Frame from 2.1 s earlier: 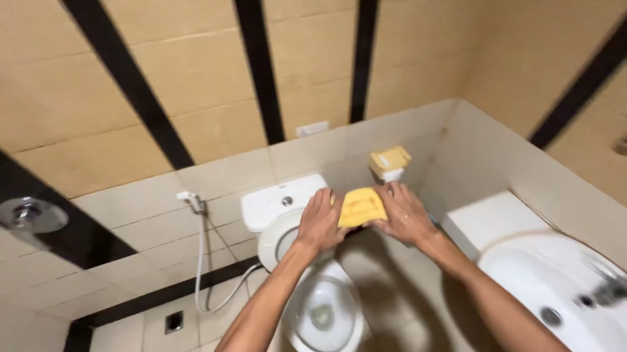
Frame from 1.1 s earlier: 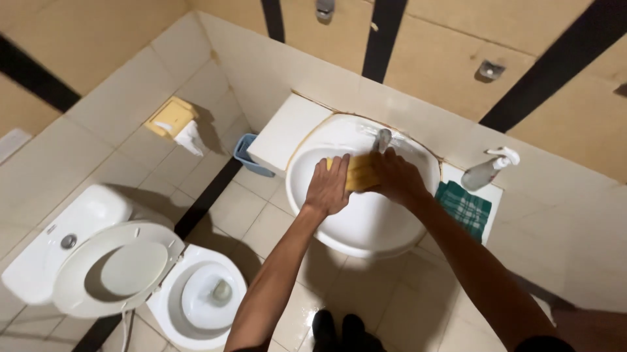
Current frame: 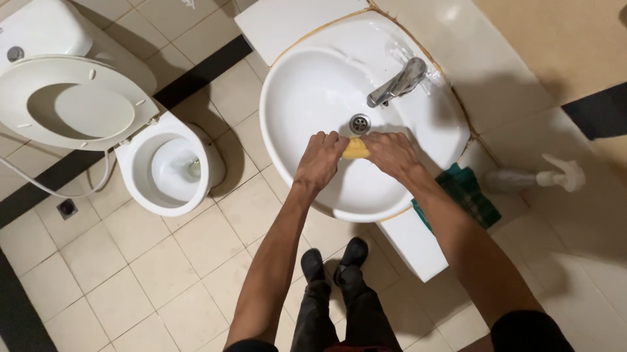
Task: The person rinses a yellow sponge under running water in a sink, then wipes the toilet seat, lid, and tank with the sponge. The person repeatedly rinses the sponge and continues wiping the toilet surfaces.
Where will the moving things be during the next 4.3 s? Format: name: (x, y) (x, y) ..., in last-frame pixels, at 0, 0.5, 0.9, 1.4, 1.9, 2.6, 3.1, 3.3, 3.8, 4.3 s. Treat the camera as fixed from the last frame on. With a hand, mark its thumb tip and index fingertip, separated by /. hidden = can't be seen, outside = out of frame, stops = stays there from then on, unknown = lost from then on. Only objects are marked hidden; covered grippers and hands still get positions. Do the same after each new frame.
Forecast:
yellow sponge: (357, 149) (358, 151) (350, 130) (360, 139) (358, 142) (355, 125) (341, 119) (336, 120) (341, 121) (357, 119)
chrome faucet lever: (409, 76) (409, 76) (409, 76) (414, 64) (409, 41) stops
left hand: (330, 154)/(343, 142) (340, 168)/(345, 143) (346, 154)/(333, 122) (348, 125)/(362, 129) (342, 129)/(358, 132) (339, 121)/(337, 120) (334, 121)/(307, 117) (332, 124)/(296, 114) (343, 124)/(318, 119) (358, 120)/(339, 112)
right hand: (368, 152)/(362, 139) (365, 166)/(371, 135) (375, 124)/(378, 100) (407, 88)/(405, 79) (396, 101)/(412, 69) (356, 146)/(373, 127) (361, 131)/(367, 115) (360, 129)/(363, 111) (357, 122)/(360, 116) (372, 121)/(374, 120)

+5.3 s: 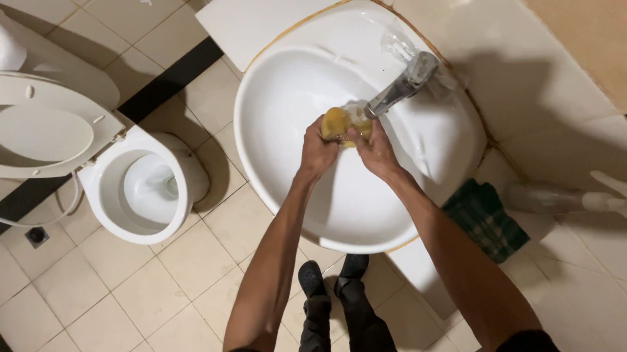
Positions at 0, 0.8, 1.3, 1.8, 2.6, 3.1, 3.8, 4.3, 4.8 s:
yellow sponge: (345, 125) (362, 130) (349, 126) (333, 124) (332, 132) (346, 120) (387, 128) (375, 132) (348, 123)
left hand: (335, 141)/(343, 117) (355, 144)/(350, 114) (338, 134)/(339, 117) (323, 129)/(312, 113) (320, 136)/(304, 116) (336, 125)/(317, 107) (367, 122)/(358, 104) (356, 129)/(348, 109) (331, 128)/(322, 109)
right hand: (348, 129)/(360, 110) (355, 145)/(372, 114) (354, 126)/(362, 107) (338, 133)/(360, 102) (337, 146)/(362, 116) (356, 129)/(377, 103) (380, 140)/(417, 123) (373, 146)/(409, 134) (361, 137)/(384, 116)

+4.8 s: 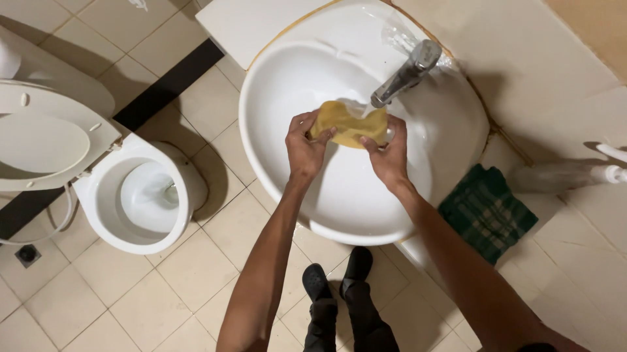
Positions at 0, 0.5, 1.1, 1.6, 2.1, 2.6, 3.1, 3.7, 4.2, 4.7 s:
yellow sponge: (349, 124) (346, 117) (364, 133) (369, 127) (355, 130) (364, 145) (373, 139) (382, 149) (462, 207) (492, 225)
chrome faucet lever: (425, 55) (425, 55) (425, 55) (425, 55) (425, 55) (421, 71) (418, 68) (429, 60) stops
left hand: (332, 130)/(322, 111) (333, 115)/(320, 102) (369, 126)/(360, 100) (373, 132)/(344, 99) (346, 133)/(326, 112) (371, 130)/(361, 115) (378, 113)/(369, 110) (363, 126)/(367, 132) (451, 192)/(433, 177) (477, 227)/(456, 187)
right hand: (362, 138)/(384, 116) (378, 115)/(375, 113) (377, 137)/(370, 146) (371, 131)/(377, 117) (380, 136)/(399, 133) (400, 118)/(421, 70) (408, 137)/(413, 84) (387, 175)/(409, 139) (468, 236)/(499, 211) (493, 260)/(538, 231)

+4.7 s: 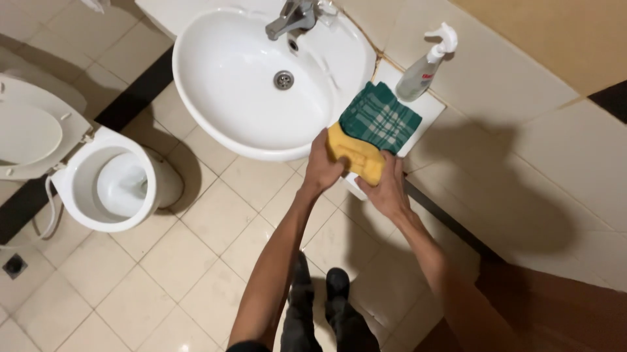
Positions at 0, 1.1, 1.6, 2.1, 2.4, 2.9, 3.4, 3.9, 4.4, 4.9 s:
yellow sponge: (356, 154) (338, 215) (338, 215) (338, 215) (338, 215) hidden hidden hidden hidden hidden
cream toilet seat ring: (29, 132) (29, 132) (29, 132) (29, 132) (29, 132) (29, 132) (29, 132) (29, 132) (31, 164) (30, 162)
left hand: (343, 157)/(324, 129) (225, 297)/(185, 248) outside outside outside outside outside outside outside outside
right hand: (357, 180)/(383, 150) (313, 256)/(332, 197) outside/(51, 289) outside outside outside outside outside outside outside

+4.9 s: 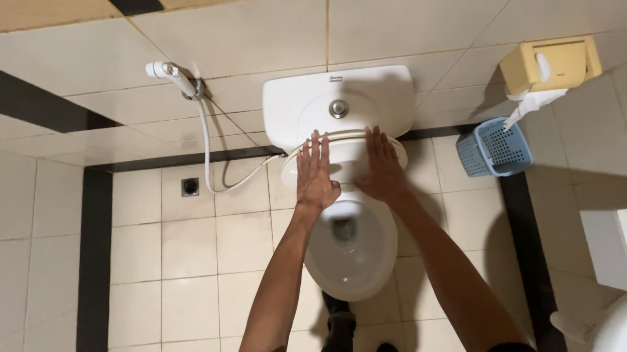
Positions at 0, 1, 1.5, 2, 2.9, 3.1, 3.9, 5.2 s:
cream toilet seat ring: (345, 156) (344, 156) (345, 158) (345, 159) (343, 172) (342, 177) (345, 181) (342, 196)
left hand: (334, 185)/(322, 136) (336, 186)/(321, 136) (329, 189)/(320, 140) (334, 190)/(320, 142) (324, 209)/(322, 164) (326, 222)/(320, 172) (313, 201)/(325, 175) (327, 242)/(328, 234)
right hand: (355, 182)/(371, 130) (363, 181)/(371, 132) (365, 181)/(371, 134) (363, 182)/(371, 136) (374, 199)/(371, 159) (371, 208)/(370, 167) (370, 205)/(372, 178) (367, 240)/(369, 232)

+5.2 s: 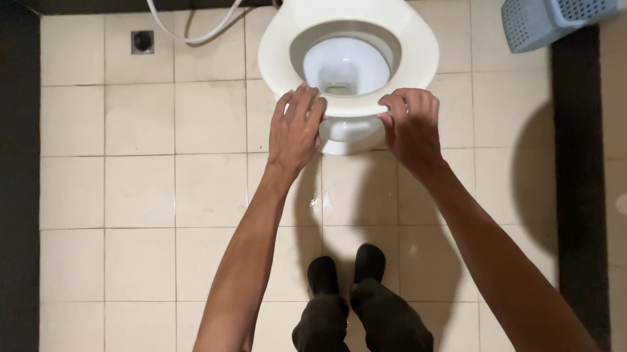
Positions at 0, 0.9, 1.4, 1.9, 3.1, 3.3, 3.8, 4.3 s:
cream toilet seat ring: (348, 56) (349, 80) stops
left hand: (319, 115)/(321, 102) (325, 156)/(321, 137) (319, 178)/(312, 152) (333, 276)/(316, 225) outside outside outside outside
right hand: (378, 114)/(384, 103) (369, 160)/(378, 144) (362, 189)/(373, 152) (398, 279)/(450, 209) outside outside outside outside

